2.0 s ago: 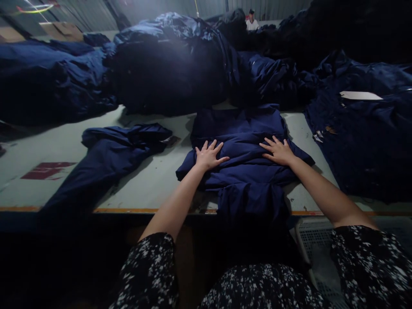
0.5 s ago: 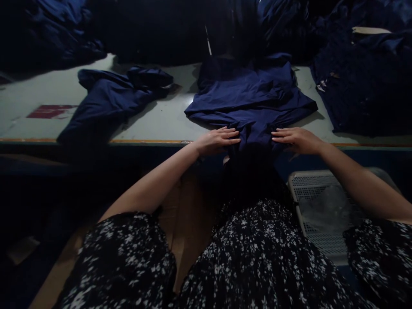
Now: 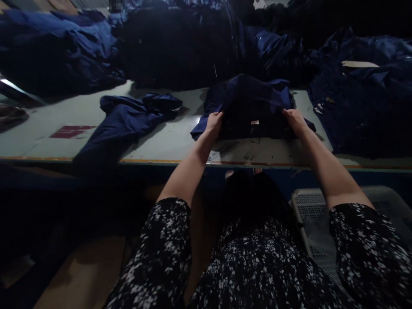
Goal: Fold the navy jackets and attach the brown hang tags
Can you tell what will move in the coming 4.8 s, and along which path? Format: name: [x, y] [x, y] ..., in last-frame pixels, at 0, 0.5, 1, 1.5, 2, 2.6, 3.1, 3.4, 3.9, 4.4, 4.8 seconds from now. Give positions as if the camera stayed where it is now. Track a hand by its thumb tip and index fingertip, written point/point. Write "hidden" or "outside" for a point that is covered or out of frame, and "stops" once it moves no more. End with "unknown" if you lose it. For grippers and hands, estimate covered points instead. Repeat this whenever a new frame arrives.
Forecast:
navy jacket: [252, 108] [250, 110] [250, 114] [249, 117] [251, 113] [251, 112] [251, 113] [251, 113] [250, 112] stops
left hand: [224, 111]/[223, 120] [214, 121]/[209, 117] [222, 113]/[222, 112] [235, 113]/[239, 110] [240, 88]/[240, 90] [233, 109]/[228, 107] [243, 117]/[248, 115] [247, 123]/[250, 119] [249, 123]/[249, 126] [249, 119]/[250, 123] [246, 119]/[252, 115]
right hand: [277, 109]/[281, 122] [278, 123]/[280, 115] [278, 113]/[276, 113] [260, 106]/[252, 105] [264, 104]/[262, 98] [280, 107]/[275, 104] [261, 116]/[256, 109] [261, 118]/[257, 113] [256, 123]/[255, 128] [259, 116]/[257, 112] [255, 122]/[260, 107]

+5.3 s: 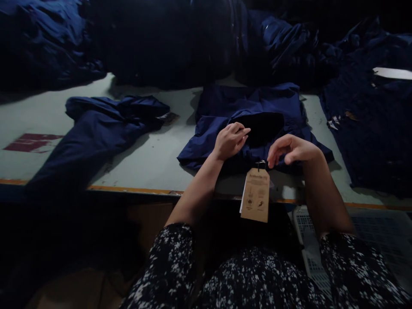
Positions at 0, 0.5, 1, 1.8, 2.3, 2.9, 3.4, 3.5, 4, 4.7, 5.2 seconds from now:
left hand: [245, 135]/[250, 131] [251, 157]/[253, 159] [251, 168]/[252, 168] [261, 165]/[257, 159] [259, 159]/[258, 157] [244, 141]/[244, 142] [232, 117]/[232, 116] [229, 121]/[229, 120] [212, 145]/[218, 139] [235, 134]/[232, 134] [231, 117]/[234, 120]
right hand: [282, 165]/[268, 160] [267, 158]/[264, 159] [271, 168]/[268, 170] [263, 159]/[263, 161] [267, 160]/[264, 159] [285, 133]/[288, 131] [283, 128]/[282, 123] [287, 127]/[285, 122] [301, 148]/[290, 142] [268, 135]/[271, 133] [276, 123]/[273, 122]

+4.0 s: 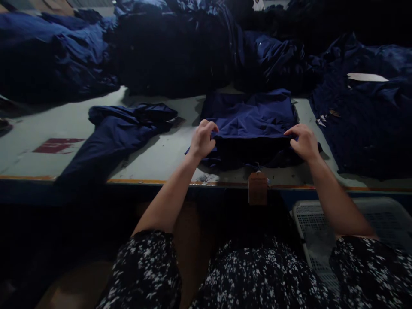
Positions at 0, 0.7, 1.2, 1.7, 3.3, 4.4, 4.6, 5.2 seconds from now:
navy jacket: [252, 130] [250, 130] [250, 131] [251, 130] [254, 150] [259, 142] [255, 138] [253, 141]
left hand: [215, 142]/[220, 136] [234, 133]/[231, 133] [231, 118]/[233, 121] [249, 138]/[248, 128] [231, 110]/[228, 103] [230, 103]/[229, 86] [220, 96]/[223, 98] [196, 144]/[201, 148]
right hand: [292, 141]/[282, 137] [263, 132]/[266, 131] [270, 122]/[268, 121] [255, 141]/[253, 131] [271, 105]/[272, 102] [262, 93]/[263, 94] [274, 100]/[280, 104] [299, 146]/[302, 145]

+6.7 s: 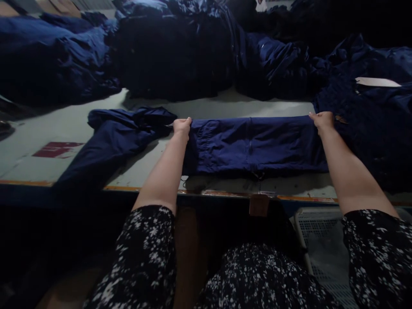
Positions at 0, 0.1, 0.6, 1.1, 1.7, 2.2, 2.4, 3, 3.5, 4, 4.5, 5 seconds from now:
navy jacket: [252, 146] [253, 146] [251, 149] [251, 147] [254, 151] [254, 149] [254, 143] [256, 142] [248, 156] stops
brown hang tag: [259, 205] [259, 205] [259, 205] [259, 205] [259, 205] [259, 205] [259, 205] [259, 205] [249, 140] [247, 142] [248, 139] [248, 137]
left hand: [191, 119]/[191, 122] [195, 119]/[192, 121] [230, 141]/[220, 127] [232, 150]/[231, 143] [238, 172]/[243, 161] [215, 172]/[226, 164] [212, 156]/[220, 153] [203, 111]/[214, 106] [234, 131]/[237, 129] [244, 140]/[243, 130] [212, 143]/[210, 134] [243, 132]/[240, 122]

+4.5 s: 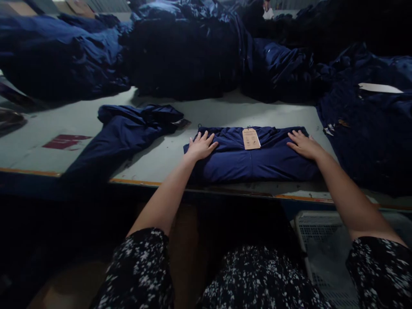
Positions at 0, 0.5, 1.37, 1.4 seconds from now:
left hand: [217, 142]/[214, 133] [247, 132]/[244, 123] unknown
right hand: [287, 143]/[285, 135] [263, 152]/[257, 148] [275, 134]/[267, 135] [275, 132]/[267, 132]

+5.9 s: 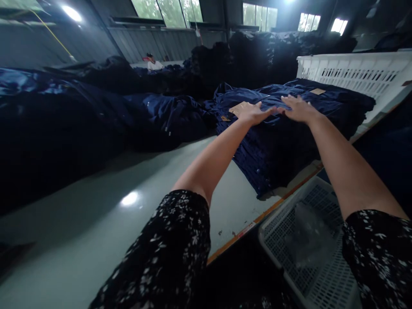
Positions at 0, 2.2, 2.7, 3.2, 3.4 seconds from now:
navy jacket: [264, 110] outside [112, 233] [152, 200] [152, 199]
navy jacket: hidden outside [112, 233] [152, 200] [152, 199]
left hand: [273, 110]/[262, 107] [18, 285]/[29, 284] [168, 231]/[173, 227] [162, 219]/[169, 208] [144, 218]/[153, 212]

